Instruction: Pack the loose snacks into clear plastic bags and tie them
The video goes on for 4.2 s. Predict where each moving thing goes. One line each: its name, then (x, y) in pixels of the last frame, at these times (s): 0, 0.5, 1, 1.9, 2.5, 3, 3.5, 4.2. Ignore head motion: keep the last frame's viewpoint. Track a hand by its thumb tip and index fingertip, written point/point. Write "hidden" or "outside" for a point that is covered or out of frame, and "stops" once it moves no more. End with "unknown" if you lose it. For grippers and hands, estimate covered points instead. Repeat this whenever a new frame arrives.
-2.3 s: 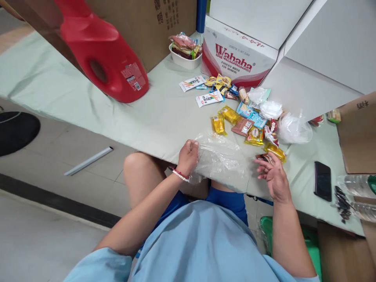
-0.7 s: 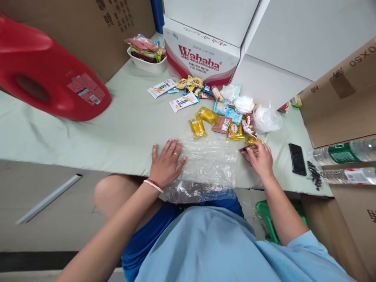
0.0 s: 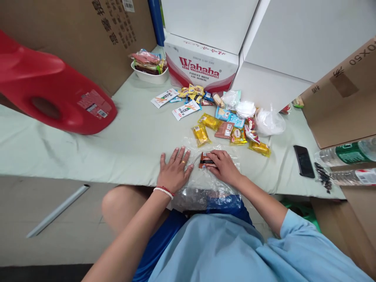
clear plastic bag: (207, 179) (213, 173) (213, 173) (213, 173) (213, 173) (213, 173) (210, 174) (212, 177)
yellow snack packet with black stripe: hidden hidden hidden (206, 99) (200, 101) (209, 161) (216, 159) (209, 169)
right hand: (207, 168)/(204, 156) (211, 110)/(209, 109) (203, 102)/(202, 99) (203, 99)/(205, 99) (201, 105)/(200, 104) (209, 158)/(206, 150) (214, 167)/(211, 151) (222, 152)/(222, 145)

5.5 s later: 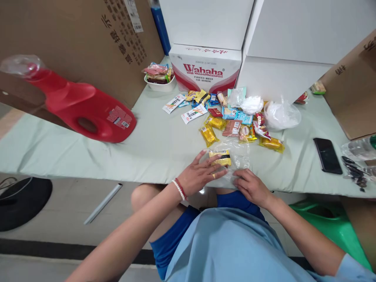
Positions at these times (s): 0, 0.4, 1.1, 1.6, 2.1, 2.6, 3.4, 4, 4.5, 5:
clear plastic bag: (231, 161) (225, 158) (221, 157) (217, 159) (212, 162) (208, 165) (203, 165) (203, 166) (202, 174) (201, 177)
yellow snack packet with black stripe: (221, 159) (219, 159) (219, 159) (213, 159) (209, 160) (207, 162) (207, 161) (208, 161) (206, 169) (204, 173)
left hand: (207, 174)/(228, 173) (200, 171)/(200, 166) (194, 164)/(192, 159) (192, 162)/(194, 164) (186, 164)/(188, 164) (182, 169)/(184, 168) (190, 177)/(194, 172) (192, 164)/(194, 165) (188, 162)/(189, 168) (183, 163)/(178, 160)
right hand: (238, 184)/(233, 185) (242, 170)/(236, 171) (230, 151)/(228, 153) (229, 150)/(229, 152) (224, 150)/(225, 152) (224, 149)/(225, 151) (215, 147)/(215, 149) (208, 148)/(210, 150) (204, 165)/(206, 164) (202, 160)/(200, 156)

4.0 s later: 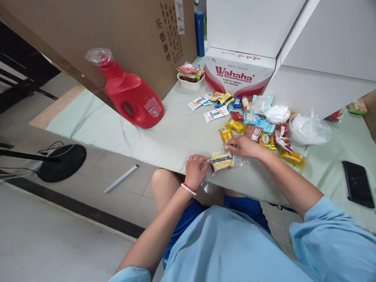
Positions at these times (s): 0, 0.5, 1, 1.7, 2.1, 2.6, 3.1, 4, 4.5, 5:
clear plastic bag: (223, 163) (222, 169) (220, 172) (221, 172) (225, 172) (227, 172) (225, 171) (204, 172) (206, 172) (225, 174)
yellow snack packet with black stripe: (222, 161) (218, 168) (216, 171) (216, 172) (218, 172) (219, 172) (217, 171) (209, 171) (209, 170) (216, 168)
left hand: (207, 161)/(209, 161) (204, 157)/(203, 163) (199, 158)/(195, 154) (198, 159)/(197, 155) (208, 169)/(215, 166) (215, 169)/(219, 166) (213, 167)/(209, 154) (192, 164)/(193, 162) (200, 165)/(199, 163) (213, 174)/(219, 170)
right hand: (225, 149)/(226, 151) (219, 164)/(220, 163) (217, 159)/(215, 155) (228, 161)/(214, 154) (222, 152)/(220, 154) (217, 156)/(216, 149) (217, 151)/(217, 153) (215, 184)/(205, 179) (214, 179)/(204, 178) unknown

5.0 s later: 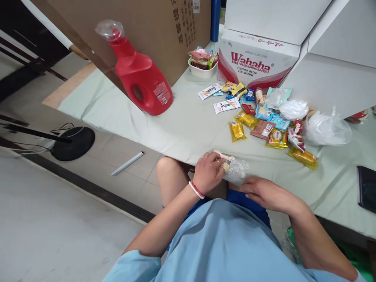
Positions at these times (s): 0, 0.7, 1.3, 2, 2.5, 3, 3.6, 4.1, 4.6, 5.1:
clear plastic bag: (232, 168) (221, 161) (236, 164) outside (351, 121) (359, 119) stops
red-brown snack packet with black stripe: hidden hidden (238, 166) outside (351, 121) (359, 119) stops
yellow snack packet with black stripe: (223, 161) (218, 159) (232, 157) hidden hidden hidden hidden hidden hidden hidden
clear plastic bag: (276, 98) (276, 98) (276, 98) (276, 98) (276, 98) (276, 98) (274, 96) (270, 173) (252, 183) (244, 176)
left hand: (220, 166)/(226, 162) (226, 177)/(231, 168) (231, 165)/(232, 154) (219, 160)/(222, 158) (217, 159)/(221, 156) (217, 160)/(222, 157) (216, 162)/(220, 159) (234, 172)/(232, 169) (235, 173)/(234, 175) (228, 166)/(226, 174)

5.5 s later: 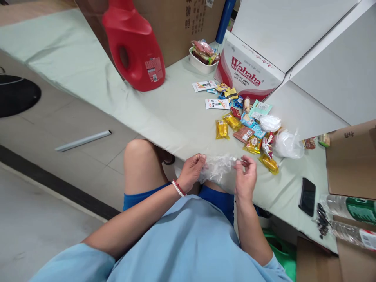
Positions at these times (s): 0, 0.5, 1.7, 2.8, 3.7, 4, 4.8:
clear plastic bag: (217, 168) (214, 164) (215, 149) (215, 155) (221, 158) (231, 167) (214, 165)
left hand: (207, 154)/(204, 167) (199, 147)/(195, 159) (194, 128)/(196, 136) (192, 139)/(190, 131) (207, 149)/(202, 156) (222, 155)/(220, 156) (196, 167)/(207, 146)
right hand: (238, 161)/(242, 158) (229, 163)/(231, 164) (234, 166)/(231, 167) (216, 166)/(215, 160) (219, 173)/(215, 168) (196, 190)/(191, 183) (232, 157)/(232, 153)

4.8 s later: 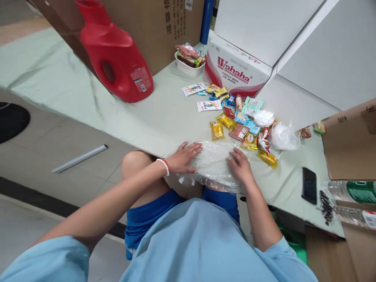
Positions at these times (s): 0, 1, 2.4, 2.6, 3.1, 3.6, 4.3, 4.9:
clear plastic bag: (214, 166) (222, 163) (217, 162) stops
bunch of yellow black-striped snack packets: (219, 92) (219, 92) (210, 87) (208, 88) (219, 81) (219, 151) (214, 154) (238, 152)
left hand: (196, 171)/(205, 149) (203, 148)/(206, 140) (204, 153)/(204, 140) stops
right hand: (231, 157)/(230, 152) (194, 172)/(189, 166) (211, 91)/(213, 85) (206, 97)/(212, 88) (214, 88)/(217, 86) (218, 151)/(225, 153) (220, 162)/(214, 151) (238, 160)/(239, 153)

